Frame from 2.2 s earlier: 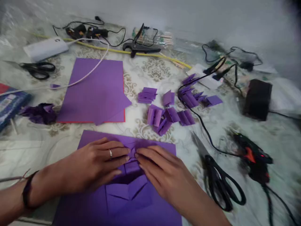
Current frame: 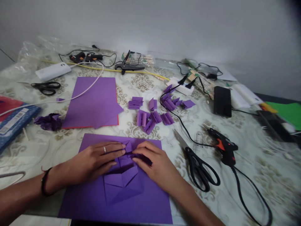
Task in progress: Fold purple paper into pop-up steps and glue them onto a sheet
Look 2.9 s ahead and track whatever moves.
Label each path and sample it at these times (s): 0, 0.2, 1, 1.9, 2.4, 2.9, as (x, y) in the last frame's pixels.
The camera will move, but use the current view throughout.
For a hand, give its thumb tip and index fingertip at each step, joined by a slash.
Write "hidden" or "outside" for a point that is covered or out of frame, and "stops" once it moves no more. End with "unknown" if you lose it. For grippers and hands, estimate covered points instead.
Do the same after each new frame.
black glue gun with orange trigger: (225, 145) (225, 145) (225, 145) (225, 145) (249, 144) (282, 142)
left hand: (114, 161)/(126, 154) (115, 158)/(123, 154) (118, 148)/(120, 151) (118, 180)/(132, 154) (133, 141)/(138, 137) (142, 118)/(140, 114)
right hand: (134, 157)/(131, 155) (133, 158)/(131, 159) (133, 152)/(131, 150) (216, 133)/(210, 134) unknown

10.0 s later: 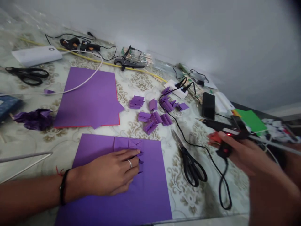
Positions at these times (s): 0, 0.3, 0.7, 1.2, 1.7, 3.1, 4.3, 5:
small folded purple paper piece: hidden hidden (138, 155) (152, 136) (153, 133) (153, 130) (160, 137) (153, 139)
left hand: (134, 182)/(137, 172) (136, 180)/(141, 174) (146, 160)/(152, 159) (146, 135)/(149, 131) (149, 136)/(141, 132) (148, 129)/(144, 122) (141, 144)/(143, 142) (130, 160)/(137, 152)

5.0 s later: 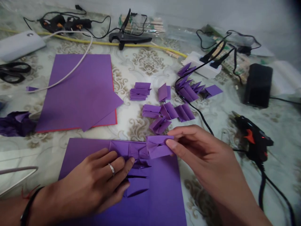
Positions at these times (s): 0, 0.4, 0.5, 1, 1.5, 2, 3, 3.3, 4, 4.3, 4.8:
small folded purple paper piece: (160, 146) (151, 150) (146, 151) (146, 150) (152, 149) (153, 151) (148, 176) (151, 187) (140, 167) (141, 172) (141, 169)
left hand: (126, 175)/(136, 163) (127, 175)/(136, 165) (127, 176)/(136, 165) (126, 175)/(134, 166) (128, 177)/(132, 170) (128, 179)/(131, 173) (121, 176)/(126, 182) (120, 172)/(124, 182) unknown
right hand: (165, 141)/(167, 136) (157, 143)/(158, 142) (152, 144)/(153, 143) (152, 143)/(153, 143) (156, 143)/(155, 146) (152, 159)/(156, 147) (155, 178)/(153, 178) (158, 186)/(157, 190) (151, 173)/(144, 171) (154, 176)/(145, 171) (152, 174)/(144, 168)

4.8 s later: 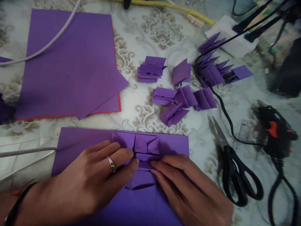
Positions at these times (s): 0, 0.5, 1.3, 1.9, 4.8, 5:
small folded purple paper piece: (148, 163) (196, 174) (146, 148) (145, 145) hidden (150, 142)
left hand: (128, 168)/(133, 172) (132, 173)/(136, 171) (128, 167)/(127, 174) (127, 166)/(124, 177) unknown
right hand: (160, 168)/(152, 163) (209, 176)/(201, 176) (161, 152)/(151, 149) (159, 151)/(151, 148) unknown

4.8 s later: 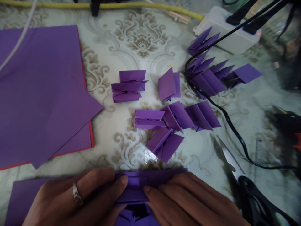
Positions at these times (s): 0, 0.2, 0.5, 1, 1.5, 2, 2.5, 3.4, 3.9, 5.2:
small folded purple paper piece: hidden (136, 186) (136, 191) (133, 196) (131, 191) (132, 194) (132, 210) (131, 203) (126, 190) (128, 216)

